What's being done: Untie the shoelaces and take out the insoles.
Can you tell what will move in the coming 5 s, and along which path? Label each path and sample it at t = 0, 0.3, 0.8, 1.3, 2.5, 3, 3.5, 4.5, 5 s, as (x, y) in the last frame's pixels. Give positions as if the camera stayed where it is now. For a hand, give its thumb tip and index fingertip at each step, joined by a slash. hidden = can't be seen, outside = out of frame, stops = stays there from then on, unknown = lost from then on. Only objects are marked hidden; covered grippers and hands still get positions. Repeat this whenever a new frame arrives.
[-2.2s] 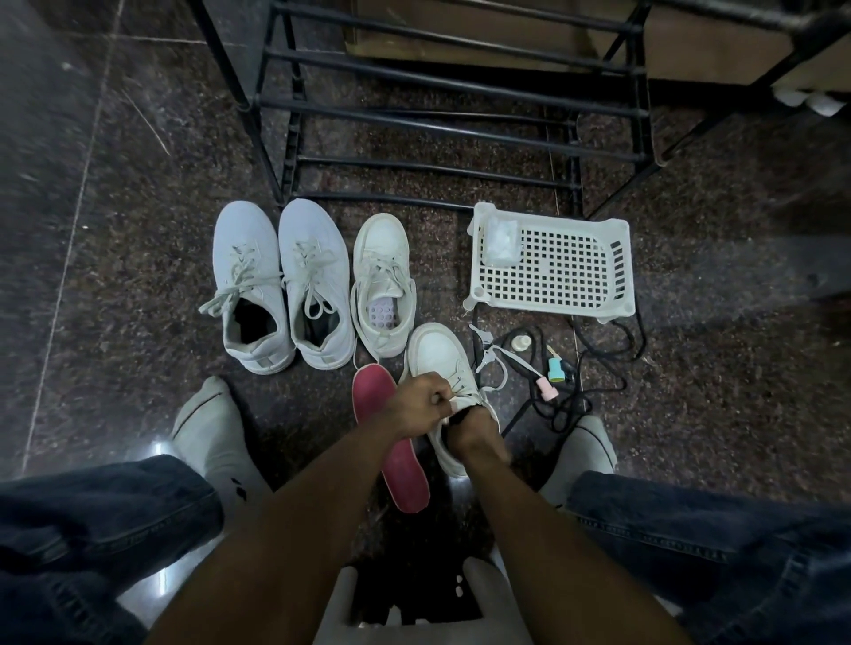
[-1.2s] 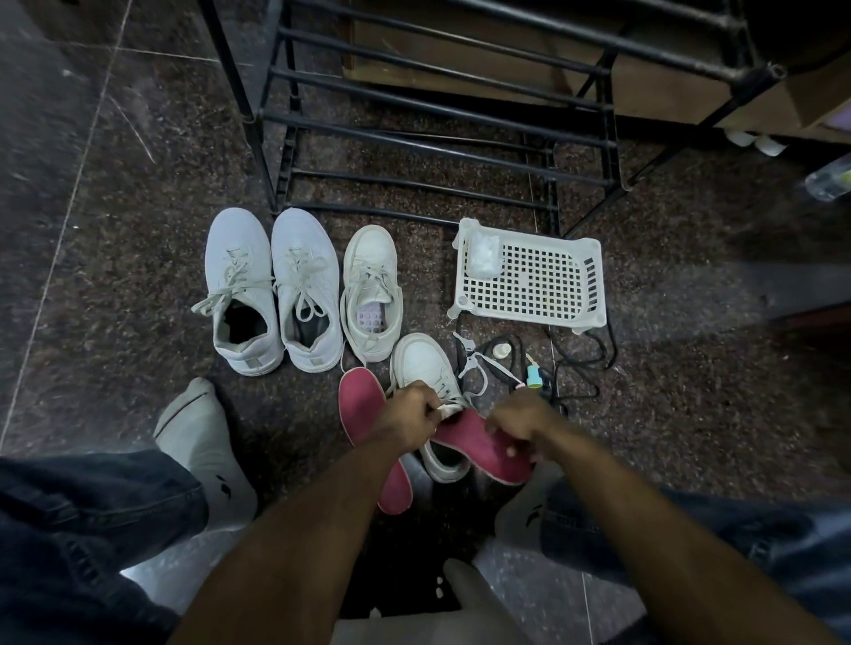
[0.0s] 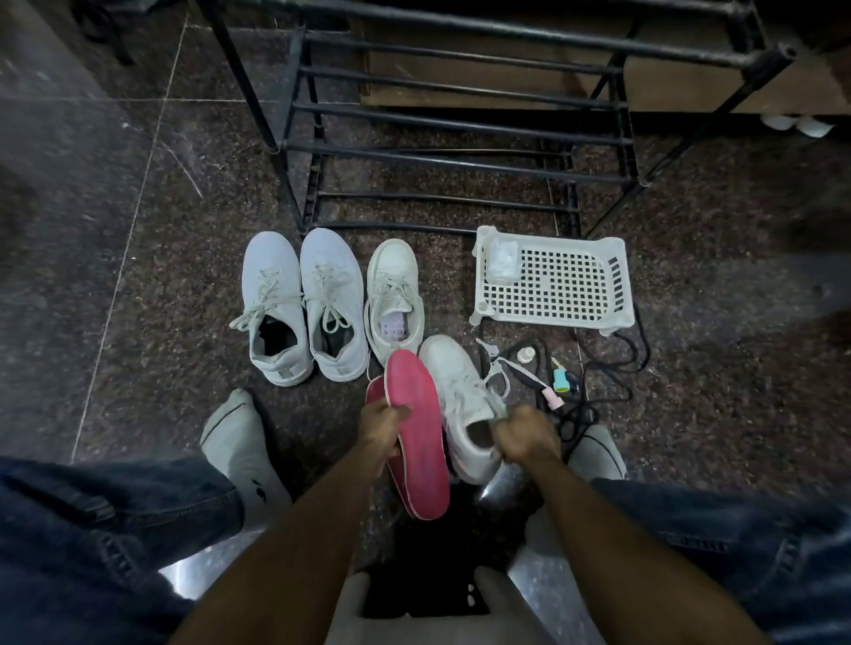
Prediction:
cream lace-up sneaker: (464, 406) (462, 351) (445, 302) stops
pink insole: (419, 434) (419, 443) (439, 434) (441, 434) (426, 429) stops
white lace-up sneaker: (334, 303) (334, 303) (334, 303) (334, 303) (334, 303) (332, 304) (339, 353) (344, 398) (347, 389)
black insole: (334, 340) (334, 340) (334, 340) (334, 340) (334, 340) (334, 340) (342, 396) (349, 449) (349, 454)
left hand: (411, 414)/(410, 407) (415, 424)/(414, 421) (433, 421)/(433, 423) (432, 452)/(438, 436) (334, 365)/(334, 348) (320, 374)/(325, 364) (325, 409)/(325, 411) (268, 277)/(266, 290) (327, 424)/(336, 417)
right hand: (499, 426)/(503, 437) (499, 361)/(505, 375) (477, 315)/(478, 303) (467, 426)/(469, 416) (409, 373)/(396, 359) (353, 417)/(329, 375) (379, 476)/(367, 454) (370, 457)/(360, 430) (349, 413)/(348, 394)

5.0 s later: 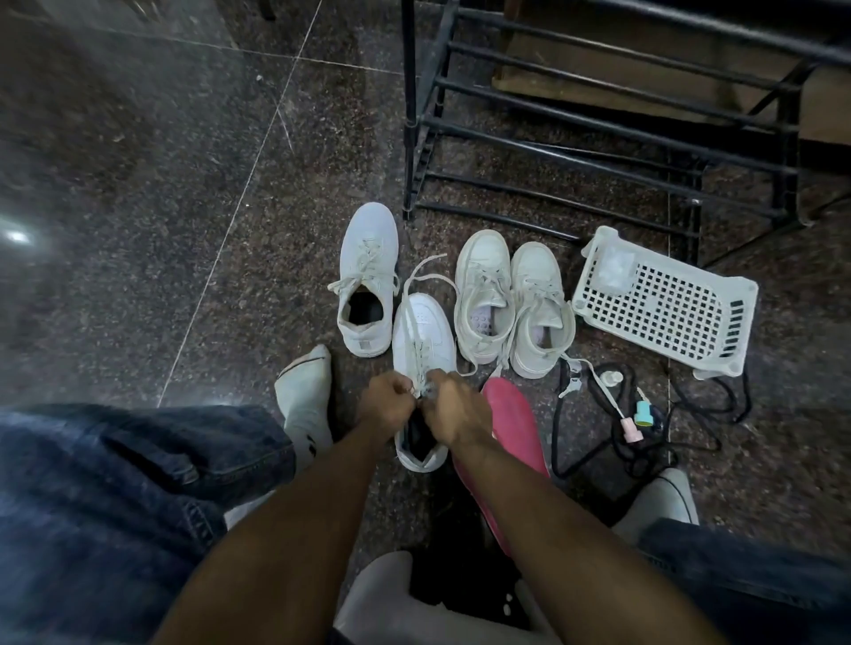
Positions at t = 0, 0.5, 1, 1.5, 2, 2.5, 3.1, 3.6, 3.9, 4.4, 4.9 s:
black insole: (420, 436) (422, 431) (423, 430) (432, 415) (435, 428) (428, 426) (419, 419) (427, 406) (430, 408) (435, 413) (441, 418)
left hand: (404, 403)/(414, 398) (394, 372)/(396, 373) (396, 364)/(369, 336) (391, 399)/(381, 386) (410, 415)/(409, 398) (423, 390)/(413, 396) (423, 371)/(416, 374) (428, 375)/(417, 381) (434, 376)/(422, 383) (433, 383)/(424, 388) (437, 391)/(434, 391)
right hand: (428, 397)/(429, 378) (439, 382)/(439, 380) (434, 389)/(451, 351) (469, 401)/(472, 382) (457, 409)/(457, 396) (453, 408)/(456, 398) (435, 430)/(426, 420) (410, 408)/(425, 408) (419, 404)/(430, 414) (428, 418)/(445, 409) (453, 414)/(447, 410)

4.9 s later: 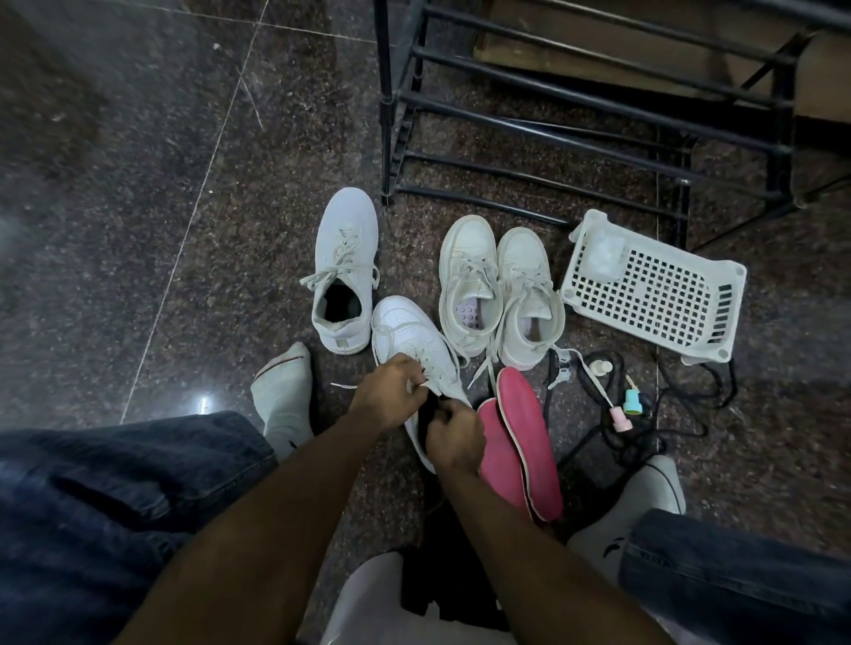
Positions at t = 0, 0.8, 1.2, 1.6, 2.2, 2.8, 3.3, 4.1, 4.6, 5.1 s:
white lace-up sneaker: (423, 370) (422, 376) (425, 377) (423, 376) (424, 374) (405, 289) stops
white lace-up sneaker: (344, 270) (344, 270) (344, 270) (344, 270) (344, 270) (344, 270) (343, 270) (334, 350) (334, 347) (349, 372)
black insole: (428, 418) (435, 432) (440, 439) (458, 458) (468, 469) (487, 479) (442, 453) (440, 435) stops
black insole: (340, 302) (340, 302) (340, 302) (340, 302) (340, 302) hidden hidden (354, 385) (353, 386) (363, 414)
left hand: (423, 389)/(420, 389) (420, 405)/(419, 396) (424, 406)/(424, 399) (430, 407)/(426, 401) (409, 397)/(403, 393) (375, 270)/(381, 257) (365, 331)/(362, 301) (324, 372)/(327, 379) (330, 344)/(332, 347) (326, 318)/(331, 331)
right hand: (441, 413)/(435, 408) (441, 412)/(448, 414) (454, 412)/(452, 412) (479, 458)/(479, 456) (476, 466)/(480, 464) (509, 490)/(510, 479) (471, 492)/(470, 455) (412, 423)/(402, 413) (369, 450)/(353, 408) (383, 482)/(366, 440)

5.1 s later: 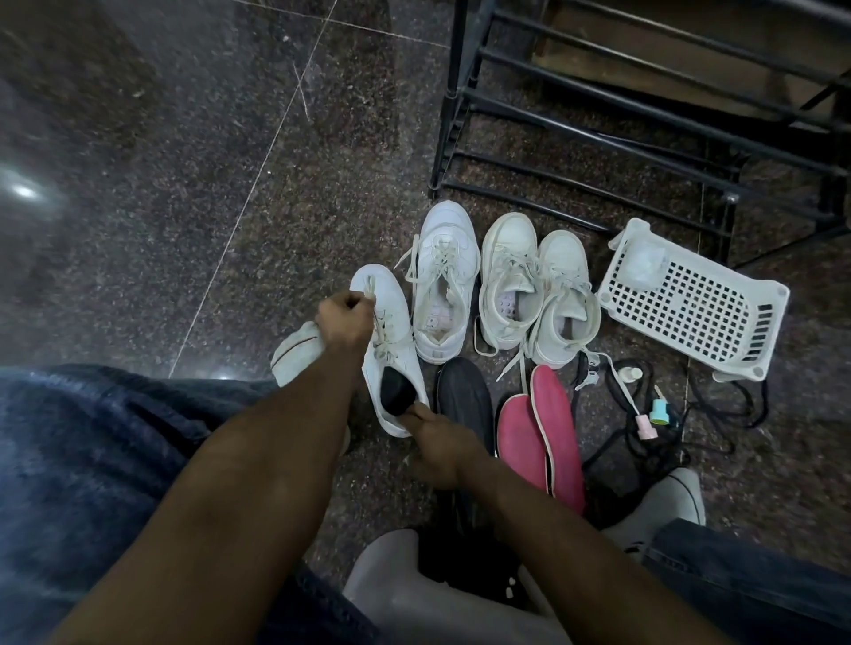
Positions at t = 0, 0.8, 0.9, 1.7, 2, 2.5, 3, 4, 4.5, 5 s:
white lace-up sneaker: (390, 348) (386, 361) (385, 362) (395, 366) (393, 364) (395, 370) (396, 372) (399, 372) (404, 377) (399, 370)
black insole: (396, 391) (398, 404) (398, 405) (402, 407) (402, 405) (407, 412) stops
left hand: (370, 297)/(375, 309) (378, 345)/(355, 318) (398, 349)/(387, 341) (381, 335)/(385, 325) (370, 325)/(370, 325) (392, 364)/(385, 377) (393, 387)/(378, 385) (376, 298)/(359, 303) (403, 261)/(403, 274) (406, 380)/(389, 373)
right hand: (411, 457)/(397, 417) (404, 463)/(402, 434) (402, 463)/(399, 428) (410, 472)/(401, 424) (411, 472)/(402, 423) (407, 472)/(406, 423) (407, 470)/(407, 423) (408, 472)/(407, 422) (411, 471)/(410, 423) (431, 429)/(422, 407)

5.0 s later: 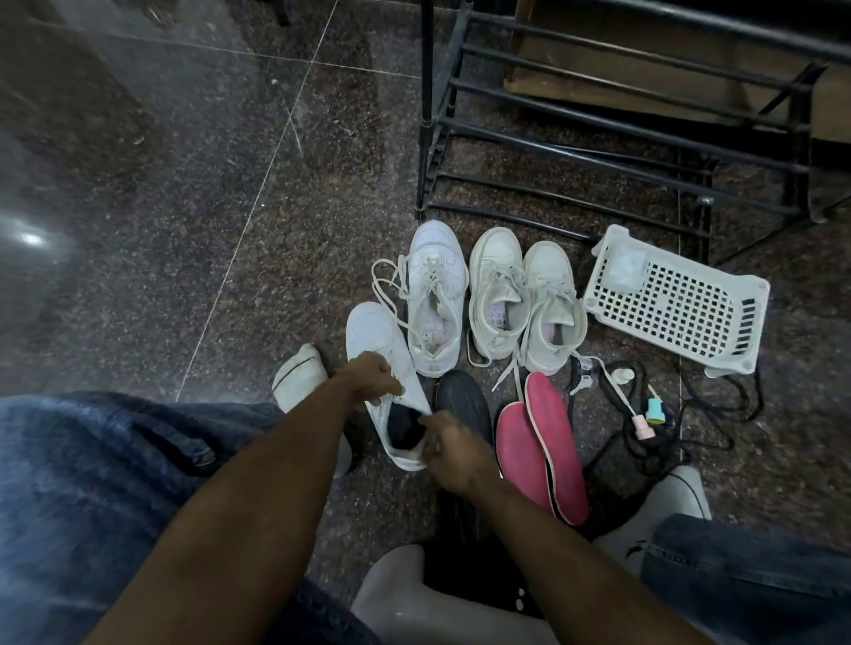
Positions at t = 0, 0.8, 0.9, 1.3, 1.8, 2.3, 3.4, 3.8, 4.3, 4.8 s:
white lace-up sneaker: (390, 383) (383, 381) (380, 380) (373, 378) (379, 374) (387, 380) (384, 375) (390, 376) stops
black insole: (406, 426) (375, 417) (375, 417) (375, 417) (380, 427) (389, 413) (392, 406) (392, 397) (397, 397) (400, 399)
left hand: (402, 394)/(384, 388) (356, 324)/(366, 355) (340, 321)/(354, 351) (342, 357)/(344, 357) (368, 395)/(365, 382) (354, 411)/(361, 400) (395, 369)/(382, 377) (396, 373)/(385, 384) (399, 376)/(388, 386) (399, 380)/(390, 387)
right hand: (428, 441)/(419, 420) (399, 376)/(402, 377) (414, 359)/(413, 357) (415, 356)/(416, 313) (393, 408)/(409, 397) (428, 397)/(433, 401) (411, 400)/(412, 398) (386, 421)/(406, 413) (387, 409)/(424, 403) (399, 409)/(414, 411)

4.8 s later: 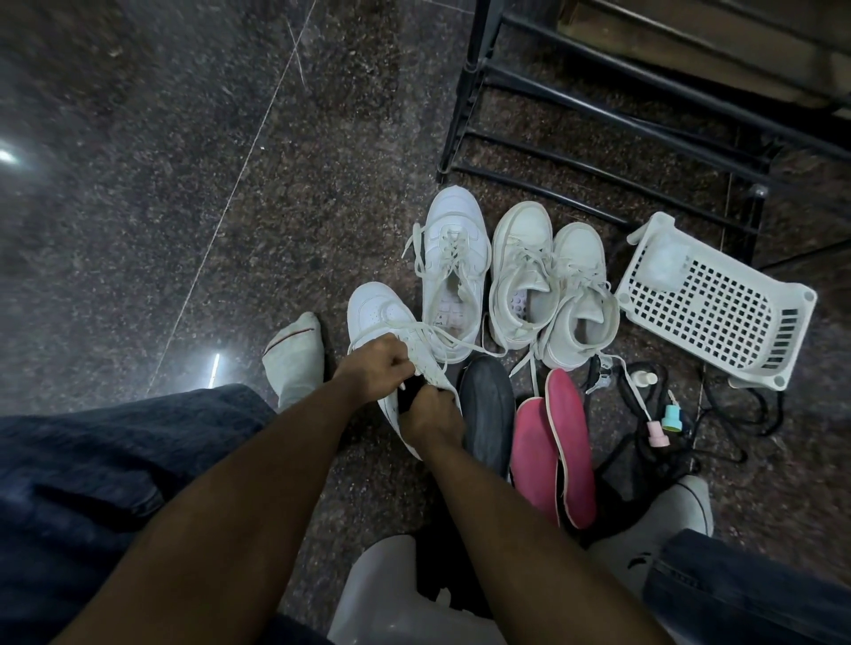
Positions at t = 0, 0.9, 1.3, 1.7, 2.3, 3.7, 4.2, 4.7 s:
cream lace-up sneaker: (581, 295) (581, 295) (581, 295) (581, 295) (581, 295) (581, 295) (586, 288) (592, 277)
white lace-up sneaker: (453, 274) (453, 274) (453, 274) (453, 274) (453, 274) (453, 274) (459, 268) (457, 255)
white lace-up sneaker: (402, 363) (397, 367) (405, 370) (403, 369) (372, 276) (386, 258) stops
black insole: (411, 392) (458, 433) (458, 435) (456, 427) (494, 434) (424, 449) stops
left hand: (408, 366)/(399, 374) (410, 376)/(400, 381) (413, 378)/(401, 385) (412, 364)/(399, 374) (364, 273)/(362, 275) (411, 305)/(400, 270) (448, 354)/(486, 325) (455, 339)/(486, 309)
right hand: (406, 398)/(421, 399) (464, 418)/(462, 415) (463, 462)/(481, 393) (466, 468)/(469, 393) (525, 490)/(518, 420) (522, 418)/(509, 398) (575, 334)/(579, 331) (526, 334)/(529, 318)

